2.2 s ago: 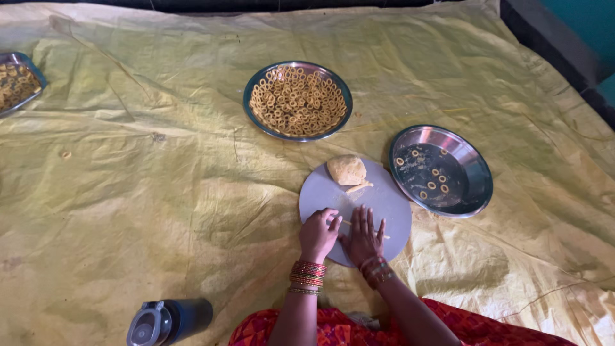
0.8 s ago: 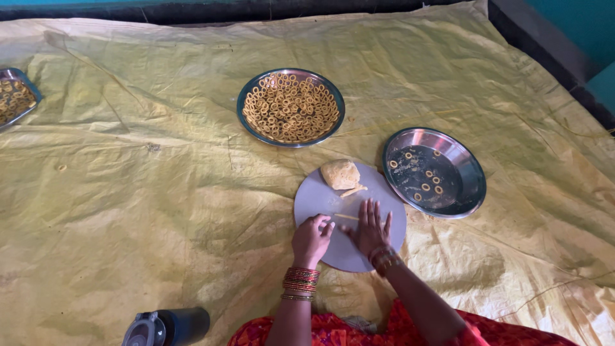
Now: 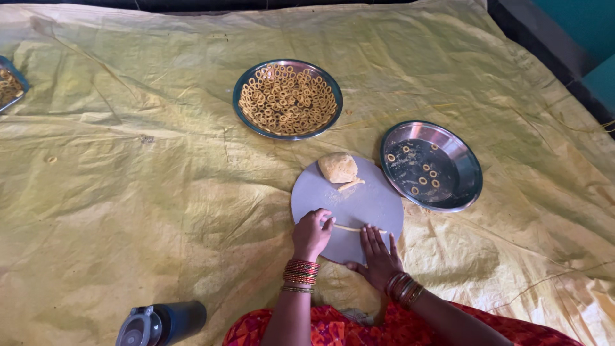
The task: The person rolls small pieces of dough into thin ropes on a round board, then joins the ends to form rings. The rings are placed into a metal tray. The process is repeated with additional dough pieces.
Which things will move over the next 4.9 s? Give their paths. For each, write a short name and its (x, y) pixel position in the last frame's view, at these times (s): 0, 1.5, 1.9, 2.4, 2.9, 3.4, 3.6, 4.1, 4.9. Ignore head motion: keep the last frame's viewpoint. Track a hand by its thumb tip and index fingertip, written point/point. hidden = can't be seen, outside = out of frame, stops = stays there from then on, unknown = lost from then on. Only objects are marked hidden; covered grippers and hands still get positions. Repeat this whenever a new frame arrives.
thin dough rope: (360, 230) (363, 217) (364, 227) (366, 205) (366, 210) (370, 230) (369, 213) (369, 230) (376, 226)
right hand: (346, 263)/(364, 227) (361, 238)/(375, 205) (369, 259)/(382, 223) (366, 221)/(384, 190) (370, 227)/(385, 196) (381, 258)/(394, 223) (375, 227)/(392, 197) (391, 256)/(399, 224) (359, 231)/(356, 221)

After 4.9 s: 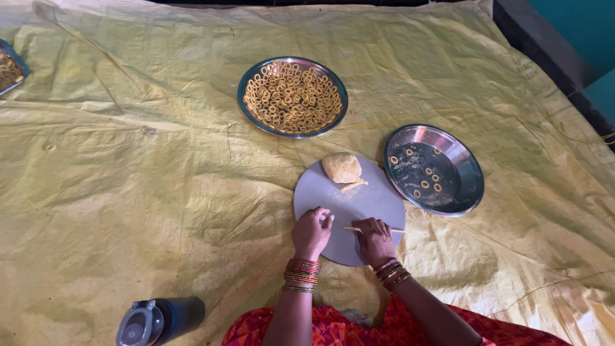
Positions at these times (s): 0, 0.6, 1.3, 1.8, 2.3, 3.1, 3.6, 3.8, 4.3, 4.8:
thin dough rope: (374, 230) (363, 230) (360, 230) (361, 223) (360, 223) (358, 224) (356, 218) (354, 227) (354, 221) (353, 220)
left hand: (332, 215)/(327, 213) (308, 195)/(302, 187) (303, 197)/(289, 186) (304, 197)/(289, 186) (306, 198)/(293, 188) (305, 199)/(287, 188) (304, 201)/(287, 191) (305, 201)/(290, 190) (307, 202)/(297, 192) (308, 202)/(299, 192)
right hand: (357, 233)/(355, 223) (348, 245)/(353, 223) (327, 260)/(346, 227) (326, 239)/(345, 208) (324, 235)/(338, 205) (314, 243)/(334, 211) (314, 226)/(329, 195) (314, 247)/(326, 214) (313, 234)/(325, 204) (313, 226)/(321, 197)

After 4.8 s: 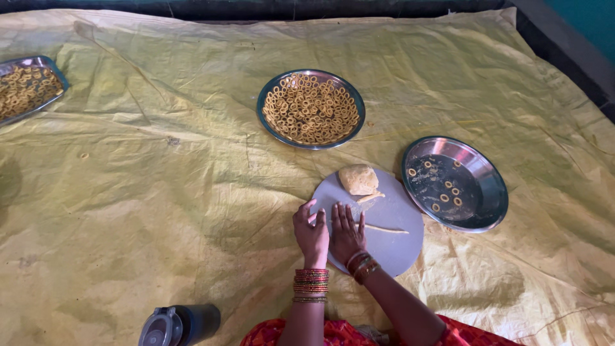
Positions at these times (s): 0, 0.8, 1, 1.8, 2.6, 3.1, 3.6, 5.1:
thin dough rope: (368, 228) (367, 241) (366, 229) (364, 228) (368, 234) (368, 235) (368, 234) (364, 223)
right hand: (328, 233)/(336, 205) (318, 266)/(328, 234) (319, 241)/(329, 210) (327, 248)/(339, 216) (329, 260)/(342, 227) (328, 262)/(345, 229) (329, 264)/(346, 231) (318, 238)/(328, 209)

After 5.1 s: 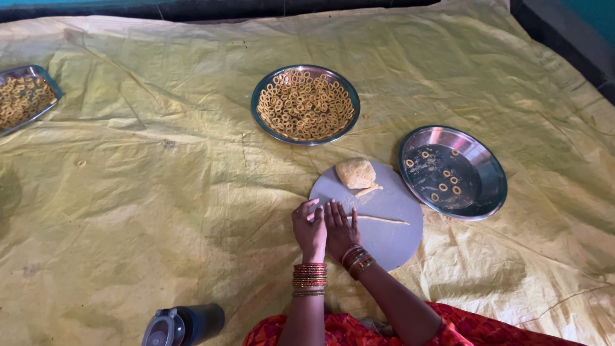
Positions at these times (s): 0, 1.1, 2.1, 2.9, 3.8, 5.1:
thin dough rope: (364, 217) (366, 231) (367, 228) (365, 218) (366, 231) (368, 217)
right hand: (319, 233)/(328, 204) (330, 254)/(344, 219) (340, 260)/(357, 224) (344, 234)/(361, 204) (343, 260)/(362, 227) (351, 229)/(370, 204)

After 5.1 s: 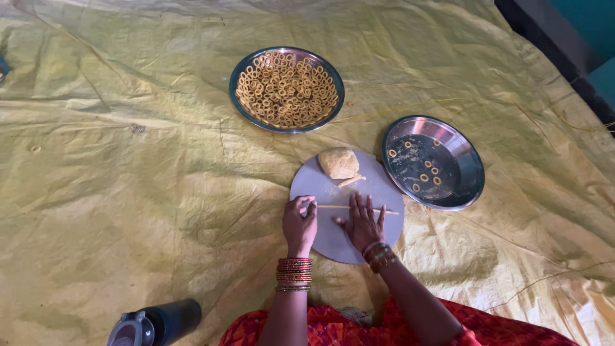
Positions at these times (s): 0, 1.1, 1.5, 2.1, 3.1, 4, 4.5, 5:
thin dough rope: (353, 208) (354, 207) (356, 219) (359, 220) (358, 214) (357, 207) (358, 220) (360, 219)
left hand: (314, 202)/(311, 198) (315, 202)/(312, 198) (316, 203)/(314, 198) (318, 203)/(317, 199) (315, 204)/(314, 202) (321, 210)/(317, 209) (314, 204)/(310, 199) (317, 202)/(311, 195)
right hand: (336, 220)/(355, 195) (346, 222)/(364, 196) (346, 243)/(367, 216) (349, 244)/(371, 217) (358, 235)/(381, 210) (362, 221)/(382, 199) (353, 231)/(367, 208) (324, 219)/(325, 214)

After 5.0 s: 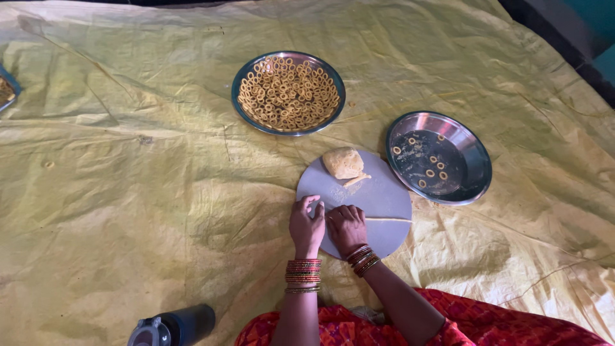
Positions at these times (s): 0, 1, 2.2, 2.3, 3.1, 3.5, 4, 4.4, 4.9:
thin dough rope: (366, 218) (359, 218) (356, 212) (356, 209) (361, 222) (359, 205) (358, 215) (361, 223) (363, 215)
right hand: (330, 220)/(331, 215) (325, 234)/(336, 200) (327, 227)/(347, 196) (328, 220)/(349, 191) (343, 249)/(363, 216) (349, 214)/(370, 187) (360, 234)/(378, 205) (372, 249)/(387, 217) (378, 243)/(395, 211)

